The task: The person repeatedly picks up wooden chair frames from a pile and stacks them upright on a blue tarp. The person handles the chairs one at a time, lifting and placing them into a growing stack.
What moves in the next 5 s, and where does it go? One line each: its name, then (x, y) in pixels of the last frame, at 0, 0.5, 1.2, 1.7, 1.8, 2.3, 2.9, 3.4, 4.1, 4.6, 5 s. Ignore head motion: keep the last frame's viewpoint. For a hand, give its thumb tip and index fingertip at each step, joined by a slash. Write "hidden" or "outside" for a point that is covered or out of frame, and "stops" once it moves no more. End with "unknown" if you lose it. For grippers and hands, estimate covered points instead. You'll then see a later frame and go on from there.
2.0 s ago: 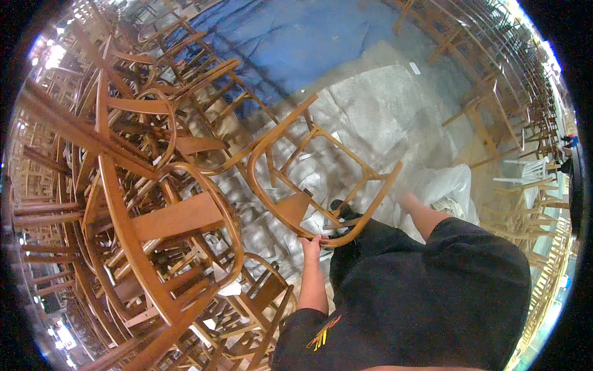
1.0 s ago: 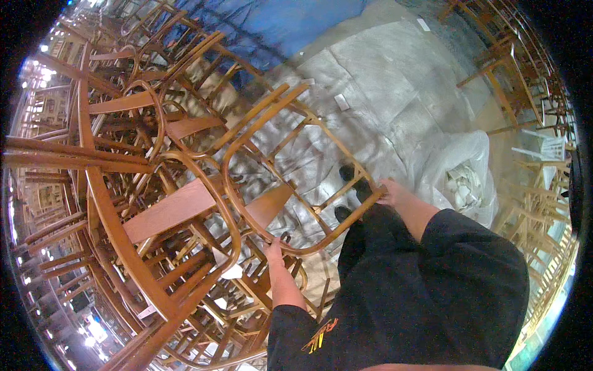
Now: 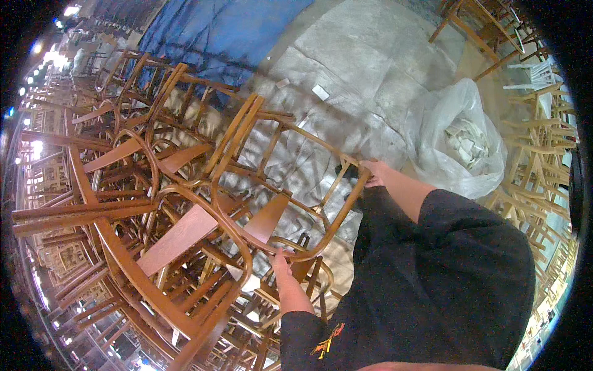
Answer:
brown wooden armchair frame: (283, 185) (287, 190) (297, 176) stops
brown wooden armchair frame: (473, 37) (473, 37) (473, 37) (473, 37) (473, 37) (473, 37) (473, 37) (473, 37) (479, 39) (442, 26) (417, 29)
left hand: (282, 239)/(272, 238) (286, 240)/(277, 242) (430, 140)/(419, 140) (448, 80)/(441, 72) (453, 73)/(445, 66) (469, 37)/(463, 44) (466, 41)/(455, 41) (434, 2)/(430, 9) (467, 27)/(465, 33) (476, 64)/(474, 67) (452, 76)/(450, 76)
right hand: (359, 162)/(362, 167) (379, 177)/(387, 184) (472, 121)/(468, 124) (500, 142)/(497, 146) (500, 148)/(497, 151) (502, 153)/(499, 155) (515, 56)/(512, 60) (503, 29)/(503, 32) (480, 10)/(479, 11) (476, 8)/(476, 8) (492, 20)/(485, 17)

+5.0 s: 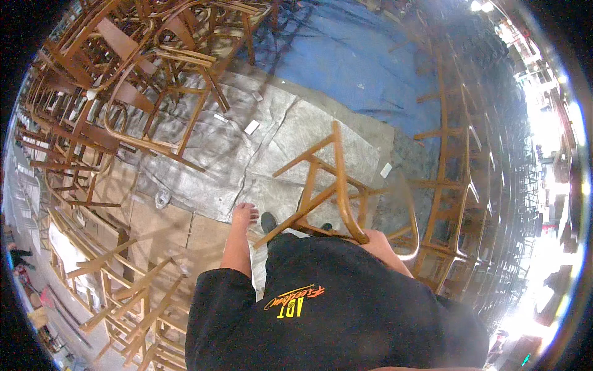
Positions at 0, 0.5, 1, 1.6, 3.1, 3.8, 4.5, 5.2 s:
brown wooden armchair frame: (343, 199) (293, 181) (301, 185) (316, 177) (185, 247) (142, 230) (126, 210) (113, 189)
left hand: (254, 199)/(257, 201) (245, 215)/(251, 216) (267, 275)/(268, 275) (285, 317)/(287, 315) (174, 303)/(178, 296) (121, 269)/(115, 270) (98, 236)/(97, 235) (94, 219)/(93, 219)
right hand: (355, 244)/(358, 237) (289, 178)/(291, 161) (302, 149)/(302, 132) (324, 136)/(320, 130) (150, 198)/(153, 199) (119, 201)/(123, 204) (168, 181)/(174, 181) (167, 142)/(174, 149)

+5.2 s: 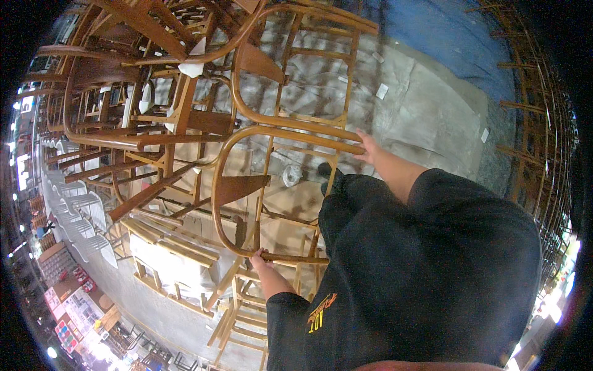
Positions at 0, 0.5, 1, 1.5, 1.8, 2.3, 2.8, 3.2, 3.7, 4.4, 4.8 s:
brown wooden armchair frame: (278, 195) (276, 194) (276, 190) (280, 195) (276, 198) (281, 195) (315, 148) stops
left hand: (261, 242)/(253, 242) (260, 242)/(247, 241) (261, 241)/(253, 239) (267, 247)/(264, 246) (266, 248)/(262, 246) (269, 249)/(266, 248) (281, 79)/(277, 78) outside (276, 4)/(260, 8) stops
right hand: (356, 128)/(356, 133) (352, 133)/(353, 135) (350, 134)/(353, 135) (350, 133)/(355, 135) (351, 135)/(353, 136) (347, 141)/(353, 141) (396, 72)/(391, 78) (366, 23)/(362, 33) stops

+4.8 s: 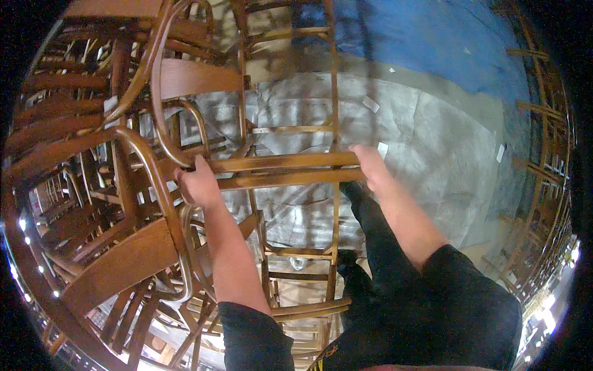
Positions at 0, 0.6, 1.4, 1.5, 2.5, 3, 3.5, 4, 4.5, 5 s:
brown wooden armchair frame: (273, 246) (280, 244) (277, 245) (274, 242) (277, 249) (277, 257) (284, 255) (273, 258) (273, 258) hidden
brown wooden armchair frame: (255, 83) (269, 87) (252, 85) (251, 83) (255, 71) (267, 64) (269, 67) (272, 53) stops
left hand: (198, 154)/(183, 165) (186, 146)/(170, 155) (180, 153)/(165, 163) (183, 152)/(170, 162) (214, 162)/(184, 165) (395, 279)/(384, 277) (379, 237)/(374, 237) (425, 164)/(421, 169) outside/(283, 3) outside
right hand: (352, 145)/(348, 152) (351, 146)/(346, 154) (338, 144)/(332, 149) (338, 145)/(332, 149) (330, 168)/(331, 154) (323, 163)/(331, 155) (328, 166)/(337, 163) (470, 79)/(469, 78) outside outside

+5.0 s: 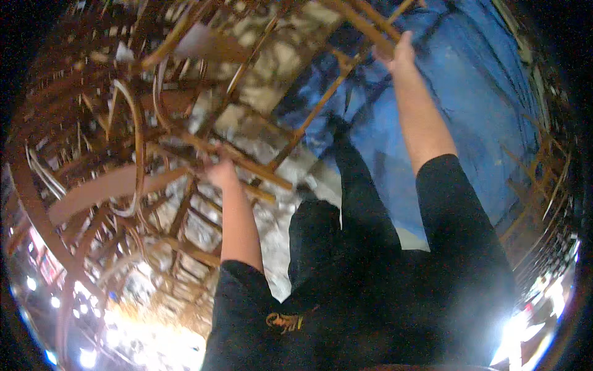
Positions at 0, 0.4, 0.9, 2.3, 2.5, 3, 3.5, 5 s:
left hand: (221, 138)/(206, 146) (219, 136)/(205, 142) (215, 140)/(203, 148) (349, 25)/(328, 20) (359, 9)/(331, 14) (359, 12)/(334, 20) (357, 17)/(333, 24) (388, 19)/(354, 8)
right hand: (413, 29)/(394, 33) (417, 30)/(395, 33) (410, 28)/(386, 36) (467, 25)/(459, 32) outside unknown

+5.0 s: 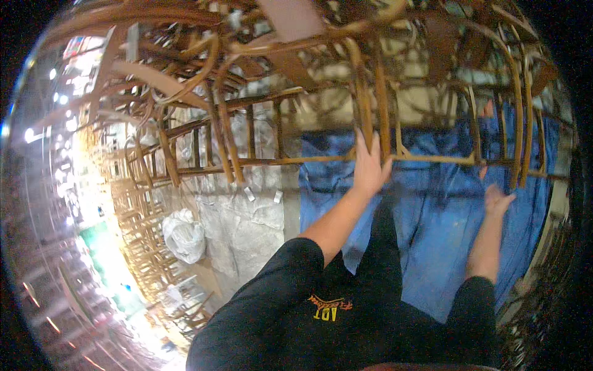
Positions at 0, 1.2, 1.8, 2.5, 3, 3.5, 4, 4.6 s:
brown wooden armchair frame: hidden (137, 168) (137, 168) (137, 168) (136, 162) (139, 154) (143, 154) (131, 159)
left hand: (383, 161)/(368, 134) (207, 298)/(212, 298) (166, 276)/(171, 275) (126, 214)/(130, 213) (116, 164)/(115, 161) (121, 151)/(122, 150) (121, 146)/(121, 142) (138, 134)/(141, 129)
right hand: (506, 190)/(491, 180) (227, 210)/(231, 215) (148, 214)/(154, 212) (162, 205)/(164, 205) (155, 185)/(158, 184) (152, 186)/(156, 184) (155, 188)/(158, 187) (152, 184)/(152, 182)

